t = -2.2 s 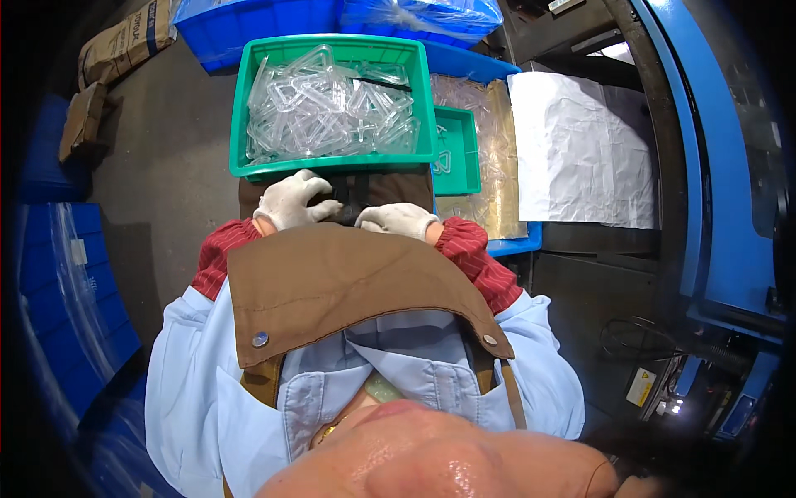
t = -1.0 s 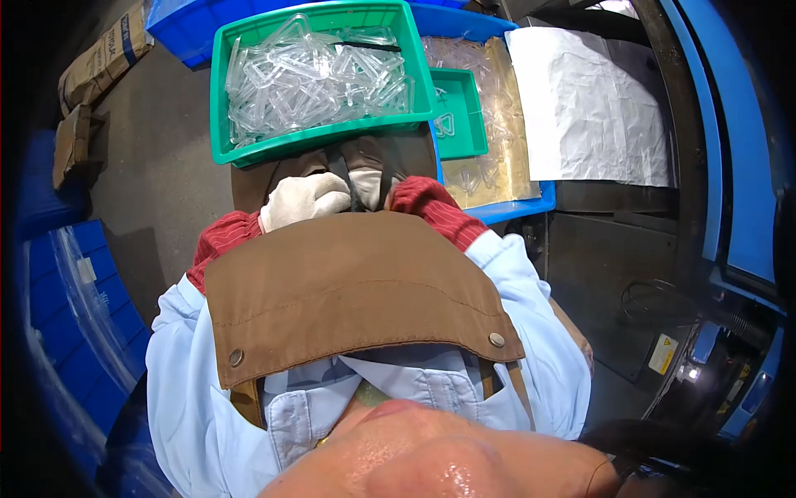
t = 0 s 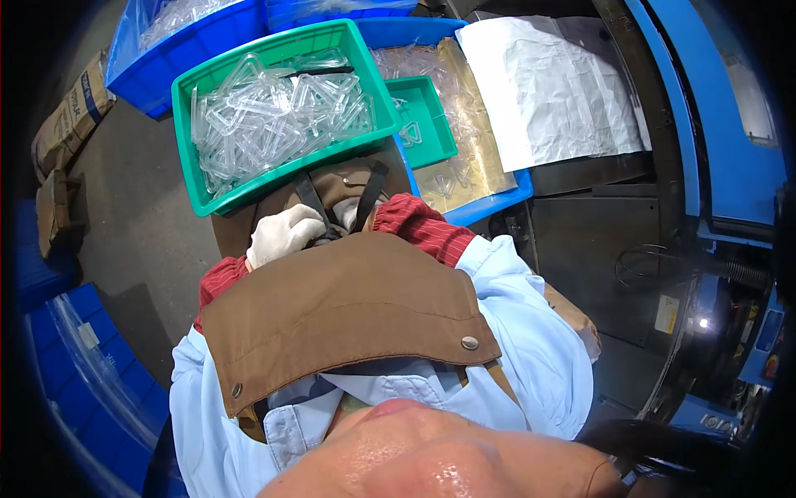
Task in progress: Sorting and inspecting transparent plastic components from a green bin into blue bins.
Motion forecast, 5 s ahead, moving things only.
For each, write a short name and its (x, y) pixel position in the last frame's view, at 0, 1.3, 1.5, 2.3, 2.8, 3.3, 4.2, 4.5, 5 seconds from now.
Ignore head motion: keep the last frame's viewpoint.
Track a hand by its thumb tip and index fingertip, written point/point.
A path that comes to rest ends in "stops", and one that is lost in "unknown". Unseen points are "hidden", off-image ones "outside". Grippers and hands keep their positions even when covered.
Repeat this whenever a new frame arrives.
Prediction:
eyeglasses: hidden hidden (391, 92) (276, 95) (285, 45) outside outside outside hidden
left hand: (324, 247)/(320, 229) (323, 228)/(318, 218) (295, 157)/(299, 149) (268, 98)/(240, 68) (232, 60)/(238, 44) (181, 14)/outside (156, 46)/(179, 5) (152, 24)/outside (175, 56)/(166, 33)
right hand: (338, 222)/(334, 213) (468, 189)/(449, 190) (438, 120)/(415, 110) (304, 100)/(303, 86) (360, 16)/(355, 7) outside (560, 42)/outside (542, 3)/outside (337, 25)/(328, 15)

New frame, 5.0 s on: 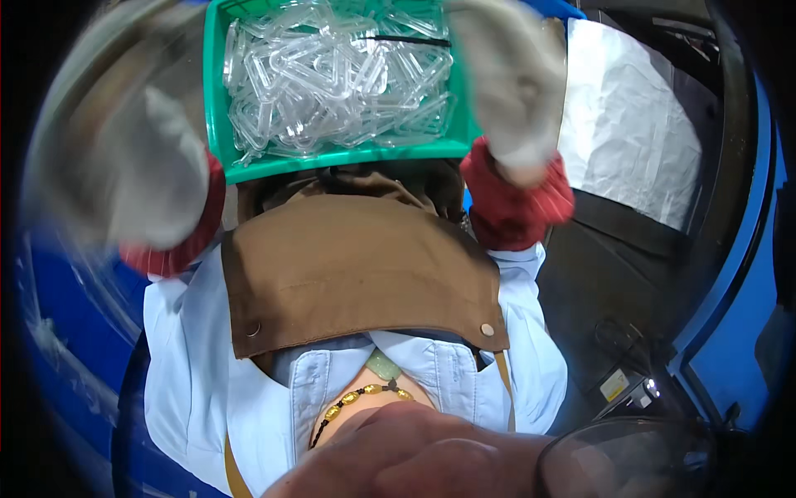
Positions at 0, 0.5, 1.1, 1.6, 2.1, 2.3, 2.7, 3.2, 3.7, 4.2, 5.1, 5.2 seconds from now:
black trimming knife: (410, 40) (397, 43) (416, 7) outside (354, 61) (462, 63) (566, 381) (560, 262) (378, 63) (367, 70) (422, 57) (407, 57)
clear plastic triangle: hidden (290, 22) (337, 10) (338, 4) (309, 33) (242, 6) (330, 19) (371, 38) (305, 48) (311, 51) (346, 38) (338, 39)
left hand: (167, 62)/(152, 13) (266, 34)/(266, 24) (314, 29)/(321, 16) (327, 1)/outside (290, 63)/(300, 42) (230, 36)/(255, 23) (312, 28)/(326, 15) (344, 36)/(361, 26) (268, 37)/(291, 39) (281, 37)/(301, 45) (314, 48)/(329, 54) (313, 56)/(325, 59)
right hand: (452, 37)/(442, 11) (413, 43)/(401, 34) (387, 14)/(385, 9) outside (352, 74)/(356, 42) (456, 97)/(470, 79) (561, 364)/(556, 364) (542, 257)/(553, 245) (369, 81)/(368, 49) (364, 82)/(359, 56) (376, 51)/(371, 54) (371, 50)/(367, 51)

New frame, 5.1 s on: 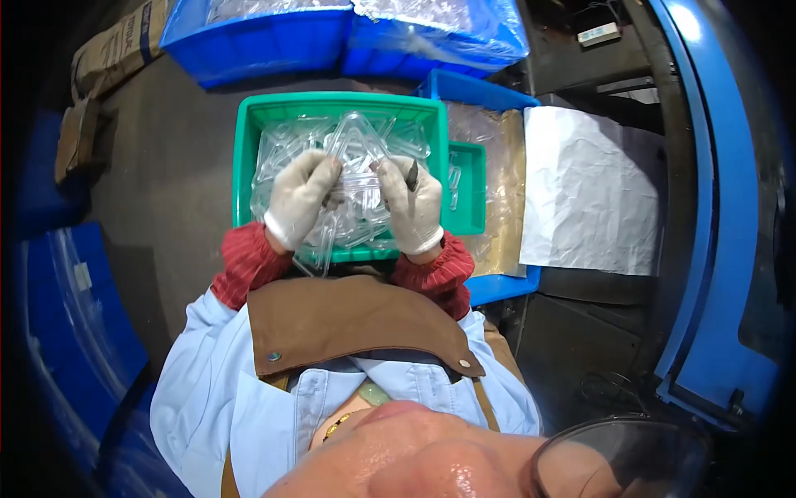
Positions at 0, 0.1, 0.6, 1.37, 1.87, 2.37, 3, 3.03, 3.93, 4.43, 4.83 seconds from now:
black trimming knife: (412, 176) (401, 175) (414, 131) (387, 131) (427, 168) (423, 170) (383, 172) (381, 173) (384, 185) (369, 172) (369, 146)
clear plastic triangle: hidden hidden hidden (352, 157) (349, 165) (366, 142) (330, 153) (330, 156) (334, 172) (319, 176) (333, 173)
left hand: (333, 159)/(342, 165) (330, 166)/(337, 169) (322, 176)/(319, 174) (317, 175)/(315, 170) (312, 143)/(319, 132) (327, 159)/(324, 138) (295, 130)/(313, 140) (300, 133)/(317, 144) (321, 144)/(334, 154) (306, 162)/(307, 187) (299, 162)/(304, 184)
right hand: (379, 169)/(374, 170) (375, 167)/(371, 167) (392, 137)/(398, 144) (372, 156)/(381, 147) (398, 165)/(401, 147) (393, 157)/(399, 148) (383, 181)/(372, 162) (383, 181)/(372, 163) (360, 183)/(362, 171) (342, 180)/(361, 177) (355, 157)/(358, 158)

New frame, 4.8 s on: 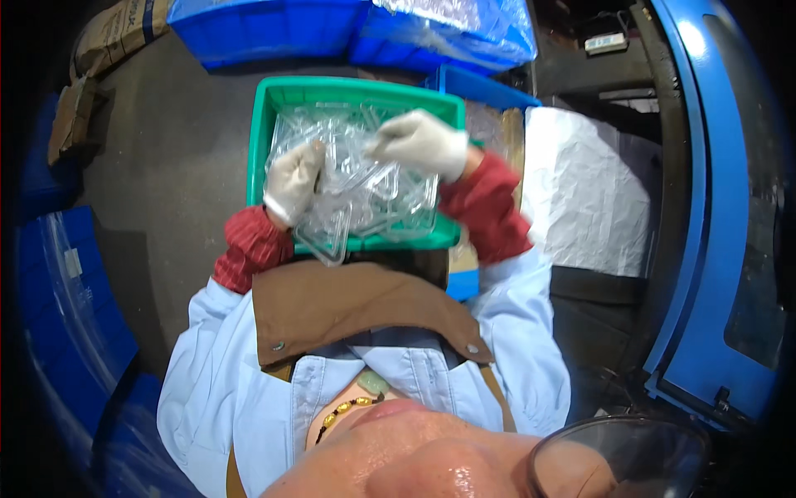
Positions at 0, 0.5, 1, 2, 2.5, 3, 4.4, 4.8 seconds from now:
black trimming knife: (389, 137) (404, 117) (394, 192) (390, 158) (398, 173) (485, 56) (407, 170) (398, 173)
clear plastic triangle: hidden (379, 126) (353, 161) (351, 169) (356, 176) (442, 54) hidden hidden
left hand: (317, 148)/(320, 171) (319, 142)/(323, 167) (325, 127)/(340, 127) (340, 154)/(353, 173) (340, 143)/(353, 153) (311, 142)/(320, 150) (338, 126)/(349, 143) (348, 141)/(354, 156)
right hand: (376, 147)/(377, 148) (391, 123)/(412, 127) (388, 175)/(380, 172) (390, 160)/(386, 144) (379, 175)/(372, 173) (460, 50)/(451, 56) (412, 169)/(400, 153) (396, 176)/(390, 163)

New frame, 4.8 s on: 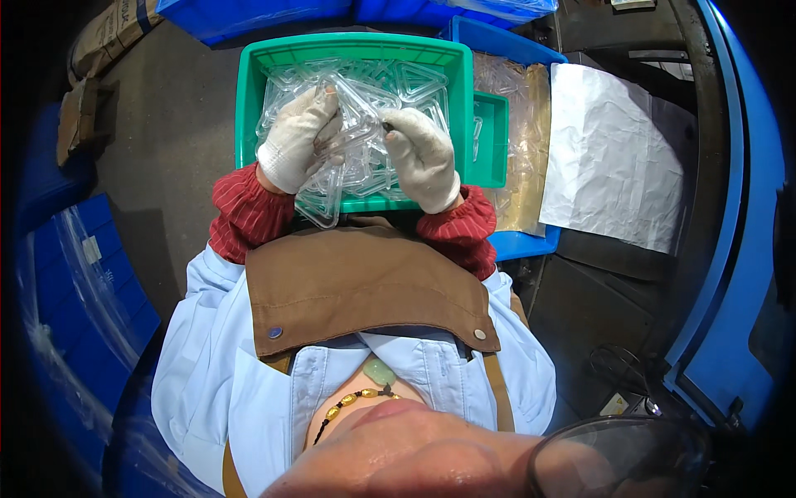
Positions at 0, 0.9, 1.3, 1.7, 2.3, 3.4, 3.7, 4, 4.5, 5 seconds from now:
black trimming knife: (389, 127) (493, 5) (427, 76) (389, 161) (420, 124) (388, 116) (384, 114) (412, 126) (398, 94) (389, 73)
clear plastic triangle: (347, 118) outside hidden hidden hidden hidden hidden hidden hidden hidden
clear plastic triangle: hidden hidden (408, 90) (361, 108) (355, 106) (346, 126) (341, 125) (356, 126) (339, 31) hidden
left hand: (332, 97)/(341, 112) (314, 105)/(320, 128) (321, 104)/(323, 128) (334, 93)/(349, 91) (320, 105)/(336, 91) (313, 97)/(330, 109) (313, 99)/(327, 113) (336, 104)/(348, 116) (316, 115)/(315, 140) (315, 116)/(318, 136)
right hand: (386, 131)/(380, 117) (464, 0)/(454, 6) (418, 95)/(436, 83) (380, 138)/(374, 124) (386, 118)/(385, 117) (383, 125)/(381, 109) (381, 122)/(379, 104) (391, 119)/(385, 113) (376, 20)/(369, 14) (373, 75)/(381, 68)

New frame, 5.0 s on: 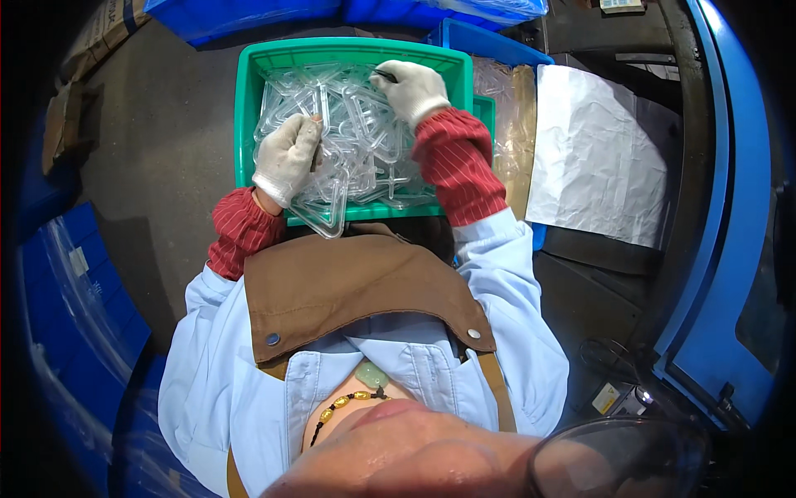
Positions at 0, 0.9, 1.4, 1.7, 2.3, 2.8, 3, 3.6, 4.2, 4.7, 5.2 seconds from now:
black trimming knife: (388, 77) (404, 86) (488, 105) (494, 105) (509, 183) (476, 158) (459, 146) (418, 120) (401, 136) (420, 151) (487, 43)
clear plastic triangle: hidden (354, 120) (387, 101) (405, 115) (399, 93) (316, 102) (357, 103) (354, 130) (357, 130) (367, 138) (423, 27)
clear plastic sprue: hidden (362, 65) (449, 69) (468, 67) (516, 146) hidden hidden hidden hidden hidden hidden
left hand: (317, 121)/(320, 141) (326, 107)/(318, 106) (356, 90)/(345, 51) (355, 97)/(387, 72) (375, 87)/(380, 83) (300, 90)/(307, 90) (351, 98)/(353, 101) (322, 116)/(338, 105) (327, 106)/(345, 124) (348, 109)/(361, 128) (333, 136)/(336, 149)
right hand: (372, 79)/(380, 71) (386, 76)/(386, 70) (456, 76)/(472, 64) (486, 70)/(471, 57) (531, 160)/(515, 147) (478, 359)/(485, 359) (483, 354)/(493, 352) (414, 132)/(405, 108) (397, 148)/(392, 129) (399, 145)/(392, 143) (452, 68)/(451, 57)

